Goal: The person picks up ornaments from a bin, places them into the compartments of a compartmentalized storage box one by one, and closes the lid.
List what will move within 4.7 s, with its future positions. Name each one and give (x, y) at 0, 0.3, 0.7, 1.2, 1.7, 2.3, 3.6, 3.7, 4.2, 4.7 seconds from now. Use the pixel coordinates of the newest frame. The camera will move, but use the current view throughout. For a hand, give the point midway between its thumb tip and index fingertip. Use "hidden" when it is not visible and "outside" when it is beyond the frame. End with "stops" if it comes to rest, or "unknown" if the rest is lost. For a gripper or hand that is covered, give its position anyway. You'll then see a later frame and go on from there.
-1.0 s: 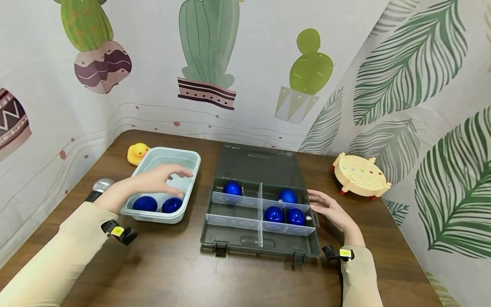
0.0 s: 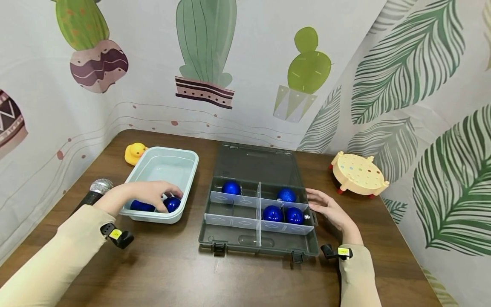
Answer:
glossy blue ball ornament: (172, 204) (172, 204) (171, 203) (169, 183) (186, 171) (223, 181) (248, 204) (247, 204) (248, 205) (247, 211)
left hand: (175, 206) (174, 206) (174, 206) (174, 186) (190, 172) (228, 182) (255, 209) (255, 209) (255, 210) (251, 208)

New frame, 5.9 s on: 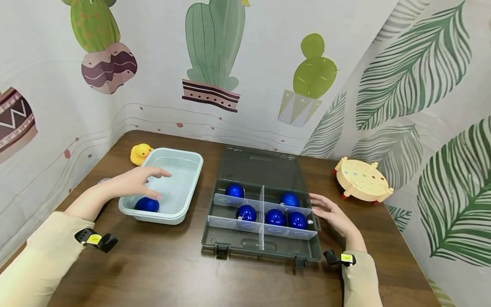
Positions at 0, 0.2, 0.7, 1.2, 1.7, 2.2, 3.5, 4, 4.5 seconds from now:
matte blue ball ornament: (147, 205) (147, 205) (149, 204) (150, 204) (153, 201) (172, 180) (223, 201) (223, 204) (223, 207)
left hand: (167, 187) (166, 197) (159, 207) (158, 210) (163, 206) (181, 182) (232, 204) stops

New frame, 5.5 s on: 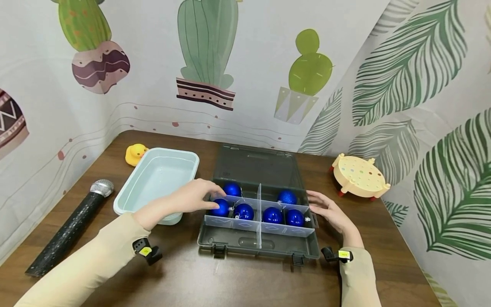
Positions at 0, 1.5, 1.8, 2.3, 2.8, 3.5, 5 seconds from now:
translucent gray storage box lid: (257, 167) (257, 167) (257, 167) (257, 167) (258, 166) (259, 165) (263, 154)
left hand: (223, 201) (219, 138) (224, 141) (223, 156) (221, 162) (218, 160) (219, 150)

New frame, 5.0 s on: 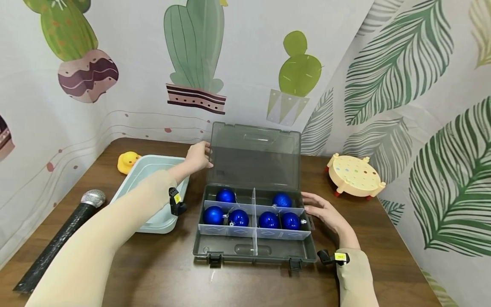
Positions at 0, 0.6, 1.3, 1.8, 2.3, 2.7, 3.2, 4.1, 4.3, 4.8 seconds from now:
translucent gray storage box lid: (255, 157) (257, 154) (259, 160) (260, 167) (261, 190) (259, 203) (257, 211) (255, 216) stops
left hand: (212, 155) (210, 155) (209, 158) (206, 168) (202, 180) (202, 190) (203, 200) (202, 207) (201, 207) (213, 213)
right hand: (305, 201) (305, 201) (306, 201) (311, 195) (313, 196) (313, 200) (311, 205) (309, 211) (310, 210) (291, 196)

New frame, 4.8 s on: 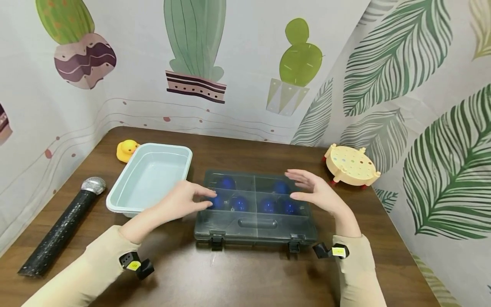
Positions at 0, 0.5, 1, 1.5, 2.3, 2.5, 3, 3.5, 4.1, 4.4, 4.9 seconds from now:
left hand: (215, 201) (217, 233) (217, 239) (218, 244) (219, 241) (219, 242) (218, 241) (219, 244) (222, 239) stops
right hand: (291, 185) (237, 218) (226, 233) stops

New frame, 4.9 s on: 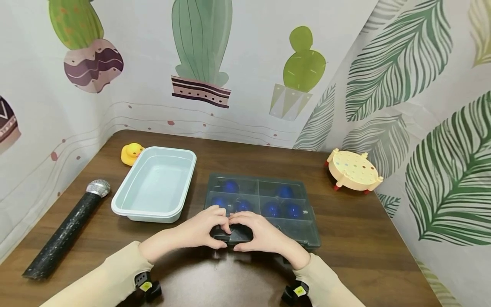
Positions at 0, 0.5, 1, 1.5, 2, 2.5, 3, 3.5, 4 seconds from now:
left hand: (228, 241) (242, 223) (277, 218) (296, 246) (296, 248) (296, 252) (298, 249) stops
right hand: (231, 236) (248, 224) (290, 213) (299, 217) stops

